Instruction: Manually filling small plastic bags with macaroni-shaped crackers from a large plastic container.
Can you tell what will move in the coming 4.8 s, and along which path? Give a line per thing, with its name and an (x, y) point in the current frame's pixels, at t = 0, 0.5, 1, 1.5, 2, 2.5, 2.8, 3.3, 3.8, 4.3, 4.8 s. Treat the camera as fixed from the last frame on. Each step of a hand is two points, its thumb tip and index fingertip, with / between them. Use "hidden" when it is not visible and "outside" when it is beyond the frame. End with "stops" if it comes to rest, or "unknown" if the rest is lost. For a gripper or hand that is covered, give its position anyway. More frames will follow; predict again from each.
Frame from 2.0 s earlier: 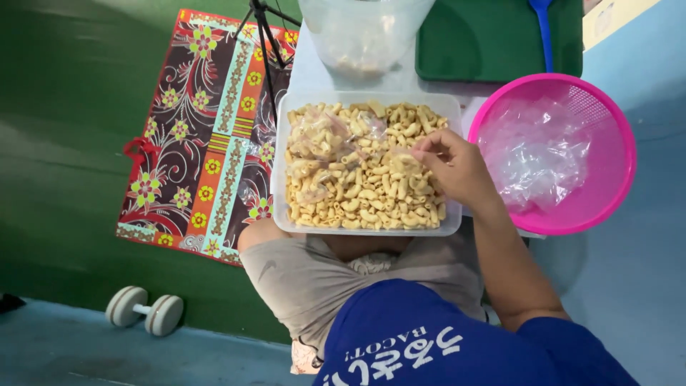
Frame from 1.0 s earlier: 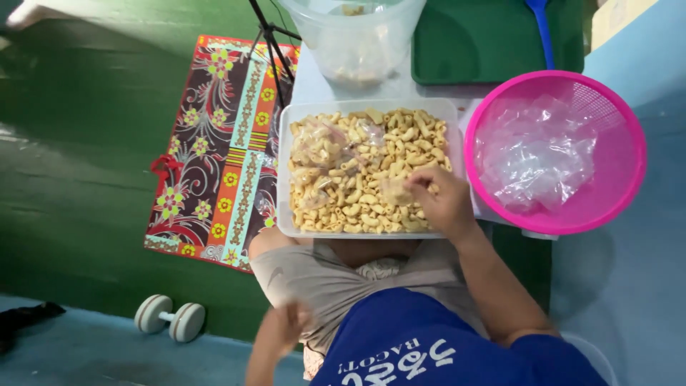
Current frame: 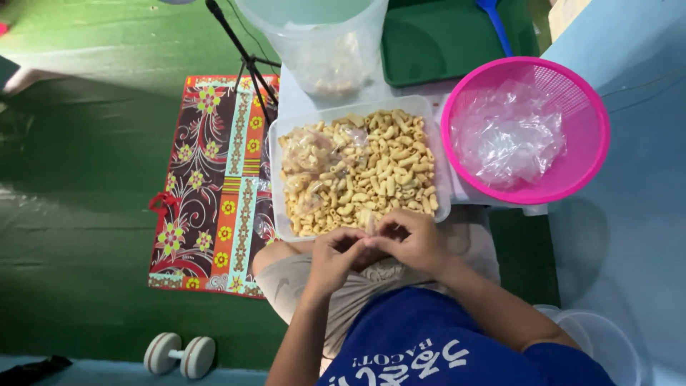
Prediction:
small plastic bag of crackers: (370, 224) (372, 220) (373, 225) (370, 226) (358, 217) (431, 189) (410, 155) hidden hidden hidden hidden
small plastic bag of crackers: (349, 139) (349, 139) (349, 139) (349, 139) (349, 139) (349, 139) (349, 139) (344, 133) (341, 131) (342, 147) (334, 163)
left hand: (370, 242)/(368, 237) (386, 247)/(378, 247) (376, 239)/(376, 256) (362, 237)/(357, 248) (349, 230)/(351, 228) (350, 214)/(342, 210) (341, 161)/(334, 157) (349, 149)/(345, 139) (347, 142)/(341, 140) (342, 157)/(338, 158) (336, 173)/(334, 168)
right hand: (368, 241)/(378, 232) (376, 241)/(378, 234) (373, 240)/(376, 235) (375, 240)/(380, 240) (373, 234)/(386, 204) (471, 187)/(474, 178) (435, 158)/(438, 143) (505, 134)/(540, 114) (454, 160)/(464, 137) (385, 207)/(384, 196) (371, 219)/(371, 207)

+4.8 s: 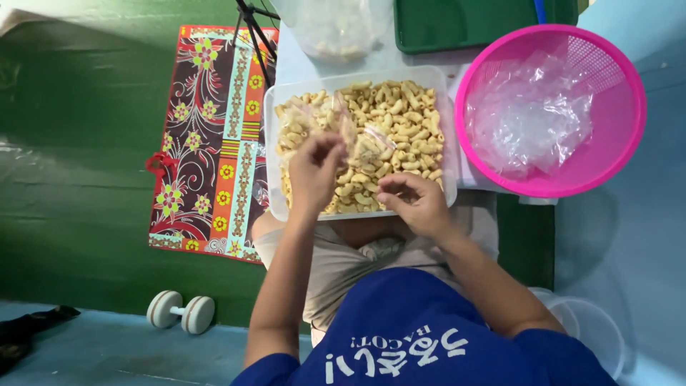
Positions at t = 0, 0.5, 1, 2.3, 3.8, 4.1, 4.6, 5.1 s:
small plastic bag of crackers: (343, 137) (369, 194) (371, 192) (371, 197) (407, 120) (401, 120) hidden hidden
small plastic bag of crackers: (372, 147) (372, 147) (372, 147) (372, 147) (372, 147) (372, 147) (362, 149) (357, 170)
left hand: (344, 148)/(343, 142) (375, 205)/(370, 199) (382, 211)/(375, 204) (365, 206)/(361, 214) (356, 194)/(348, 183) (358, 159)/(348, 144) (357, 157)/(359, 130) (364, 179)/(355, 165)
right hand: (380, 199)/(380, 186) (369, 206)/(375, 193) (377, 200)/(379, 192) (376, 205)/(377, 199) (430, 126)/(436, 109) (431, 114)/(433, 103) (515, 122)/(523, 99) (391, 207)/(404, 152)

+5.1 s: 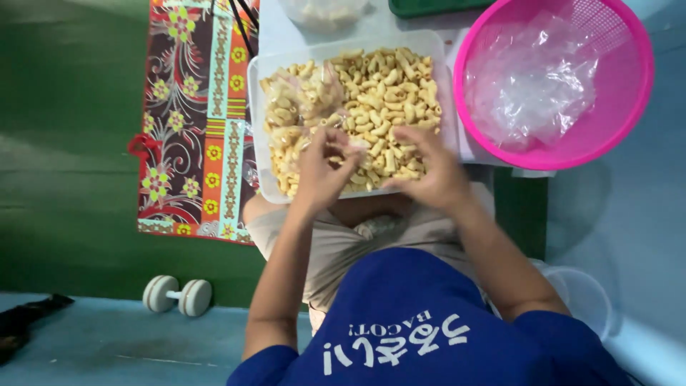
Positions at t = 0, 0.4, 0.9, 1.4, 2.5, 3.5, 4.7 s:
small plastic bag of crackers: (348, 148) (362, 175) (361, 167) (366, 176) (359, 169) (385, 113) (403, 111)
left hand: (356, 158)/(346, 143) (354, 183)/(347, 172) (365, 187)/(359, 180) (371, 193)/(366, 187) (349, 179)/(345, 176) (345, 186)/(339, 183) (352, 181)/(347, 178)
right hand: (385, 187)/(398, 128) (381, 178)/(376, 163) (364, 191)/(370, 176) (369, 183)/(368, 178) (375, 177)/(381, 174) (402, 105)/(402, 91) (418, 111)/(421, 106)

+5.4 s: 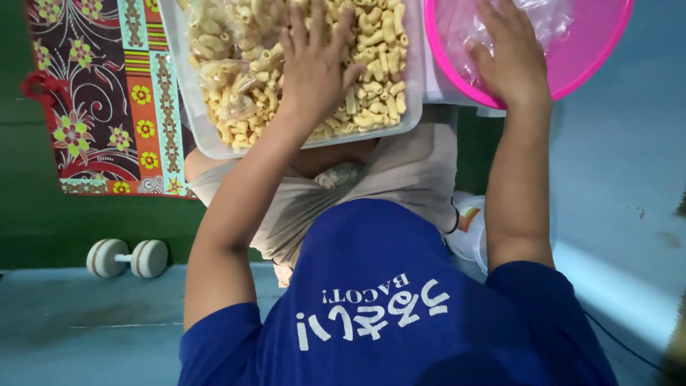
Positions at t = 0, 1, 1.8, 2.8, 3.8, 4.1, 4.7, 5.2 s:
small plastic bag of crackers: (260, 21) (287, 27) (337, 119) (341, 120) (339, 126) (333, 115) (370, 18) hidden
left hand: (369, 67)/(359, 14) (283, 31)/(284, 26) (341, 136)/(336, 128) (341, 130)/(339, 137) (332, 140)/(326, 131) (313, 123)/(310, 121) (310, 127)/(302, 124) (269, 112)/(258, 111)
right hand: (475, 47)/(480, 2) (369, 111)/(384, 59) (338, 138)/(346, 122) (345, 122)/(346, 121) (345, 140)/(350, 137) (351, 122)/(364, 88) (402, 20)/outside outside

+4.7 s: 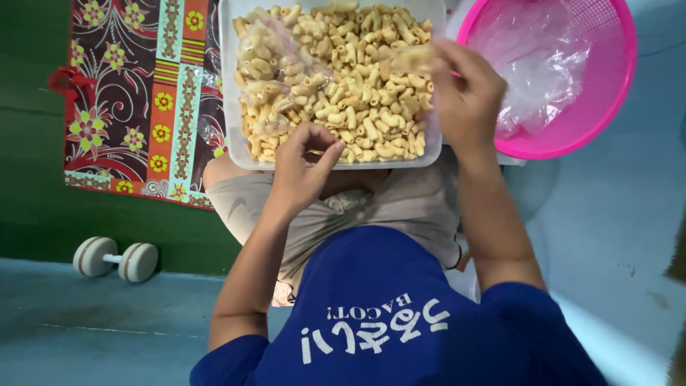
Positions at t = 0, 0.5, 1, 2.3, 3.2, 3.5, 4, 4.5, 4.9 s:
small plastic bag of crackers: (258, 93) (258, 93) (259, 73) (363, 149) (364, 155) (363, 153) (366, 154) (362, 150) (367, 147)
left hand: (339, 147)/(331, 144) (302, 130)/(294, 127) (267, 84)/(273, 74) (371, 164)/(364, 166) (366, 158)/(361, 151) (371, 164)/(366, 165) (371, 160)/(364, 166) (372, 158)/(366, 161) (372, 160)/(367, 170)
right hand: (435, 63)/(436, 46) (504, 35)/(519, 10) (503, 85)/(516, 65) (362, 160)/(367, 145) (368, 156)/(369, 144) (365, 160)/(366, 148) (371, 152)/(369, 149) (363, 158)/(367, 147) (369, 153)/(370, 149)

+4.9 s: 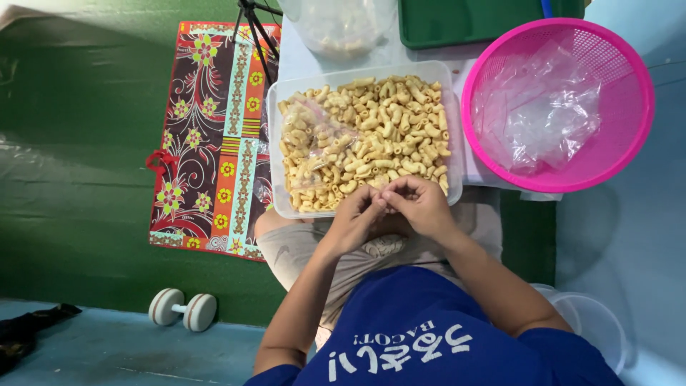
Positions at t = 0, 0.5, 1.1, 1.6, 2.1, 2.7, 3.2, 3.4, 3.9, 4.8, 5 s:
small plastic bag of crackers: (381, 190) (377, 193) (379, 185) (397, 123) hidden hidden hidden hidden hidden hidden hidden
small plastic bag of crackers: (308, 174) (308, 174) (308, 174) (308, 174) (308, 178) (311, 161) (369, 190) (373, 191) (378, 182) (374, 195) (375, 190)
left hand: (385, 201)/(382, 211) (378, 204)/(370, 194) (363, 194)/(359, 192) (321, 191)/(314, 187) (310, 188)/(293, 169) (299, 175)/(294, 168) (351, 203)/(345, 189) (348, 196)/(350, 191) (380, 206)/(375, 205) (361, 200)/(358, 206) (361, 203)/(359, 197)
right hand: (384, 195)/(385, 191) (382, 200)/(385, 196) (403, 183)/(398, 174) (414, 120)/(416, 106) (501, 96)/(503, 78) (472, 133)/(482, 117) (372, 200)/(376, 181) (379, 201)/(385, 181) (371, 209)/(378, 198) (383, 202)/(387, 203) (382, 199)/(387, 197)

